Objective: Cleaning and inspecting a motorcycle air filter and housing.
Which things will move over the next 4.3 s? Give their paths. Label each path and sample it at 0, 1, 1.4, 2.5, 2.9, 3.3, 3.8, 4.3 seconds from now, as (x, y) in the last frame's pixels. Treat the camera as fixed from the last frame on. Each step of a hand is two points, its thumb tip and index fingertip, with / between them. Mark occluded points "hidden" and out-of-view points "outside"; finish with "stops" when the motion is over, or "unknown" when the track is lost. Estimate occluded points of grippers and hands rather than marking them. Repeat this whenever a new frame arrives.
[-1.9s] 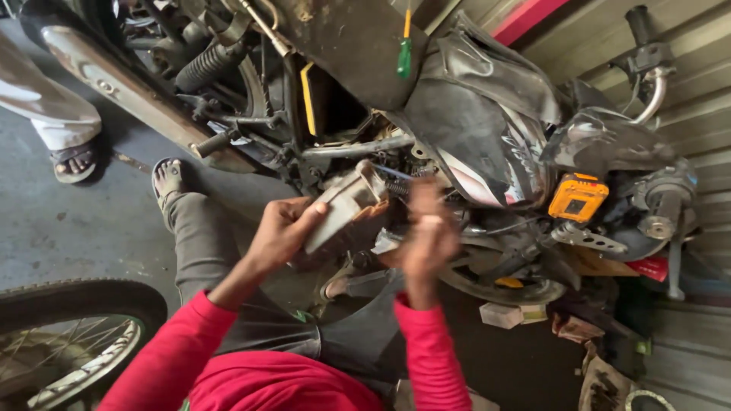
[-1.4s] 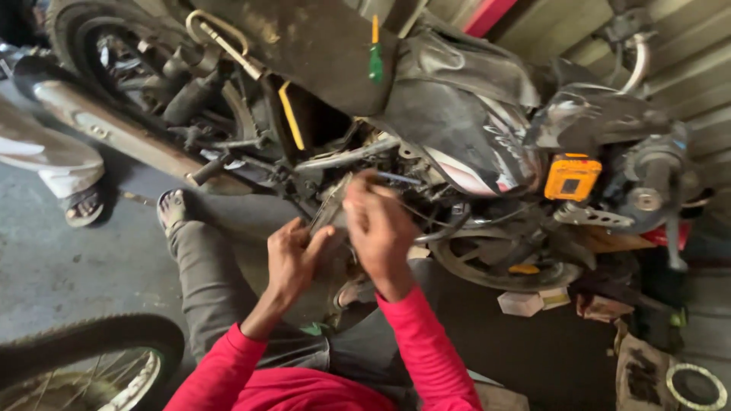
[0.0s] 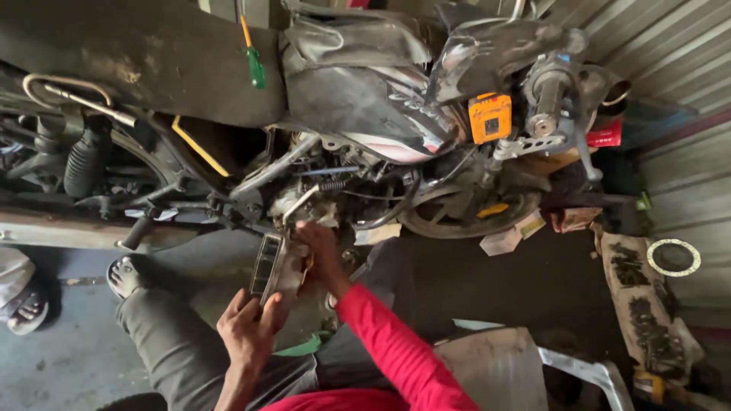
grey plastic air filter cover: (278, 274) (276, 283) (261, 287) (240, 248) (236, 270) (253, 279) (259, 278) (241, 265)
orange checked rag: (304, 249) (304, 254) (296, 240) (314, 250) (323, 269) (310, 252) (306, 255) (291, 284)
left hand: (276, 295)/(257, 316) (299, 320)/(275, 327) (307, 334)/(276, 338) (205, 307)/(210, 288) (191, 299)/(212, 314) (236, 290)/(235, 287) (253, 285)/(239, 296) (224, 281)/(210, 296)
right hand: (299, 227)/(297, 234) (322, 249)/(320, 254) (307, 227)/(306, 235) (300, 258)/(310, 220) (332, 250)/(325, 240) (260, 252)/(265, 244) (259, 277)/(250, 261) (291, 280)/(284, 265)

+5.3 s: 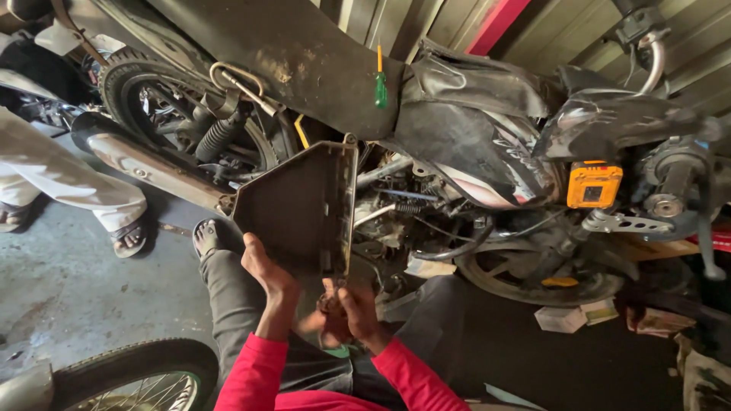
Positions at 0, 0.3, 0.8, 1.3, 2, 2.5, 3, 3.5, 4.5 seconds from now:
grey plastic air filter cover: (297, 208) (302, 209) (295, 180) (241, 27) outside (247, 21) stops
orange checked rag: (328, 320) (356, 310) (348, 288) (299, 158) (276, 117) (374, 77) (555, 51) (530, 111) (533, 109)
left hand: (247, 238)/(265, 255) (254, 239)/(270, 257) (247, 220)/(264, 232) (275, 252)/(291, 264) (309, 264)/(312, 278) (303, 265)/(306, 269) (306, 265)/(305, 275) (313, 267)/(309, 274) (324, 276)/(321, 278)
right hand: (348, 286)/(340, 292) (352, 275)/(348, 273) (354, 237)/(342, 243) (311, 81)/(291, 113) (281, 37)/(272, 69) (383, 27)/(376, 45) outside (549, 54)/(562, 56) (306, 175)/(316, 178)

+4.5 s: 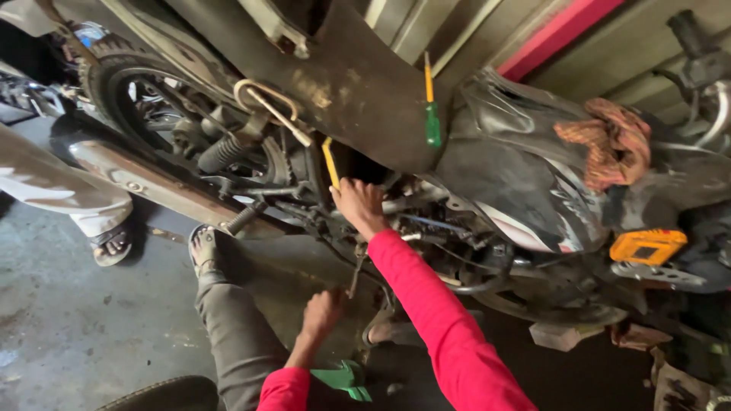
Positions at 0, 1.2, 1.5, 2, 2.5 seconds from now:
left hand: (343, 292)/(338, 292) (360, 284)/(355, 282) (360, 282)/(356, 280) (361, 279)/(356, 284) (364, 274)/(360, 273)
right hand: (331, 186)/(342, 188) (340, 168)/(352, 173) (340, 170)/(352, 176) (336, 174)/(358, 176) (345, 174)/(361, 181)

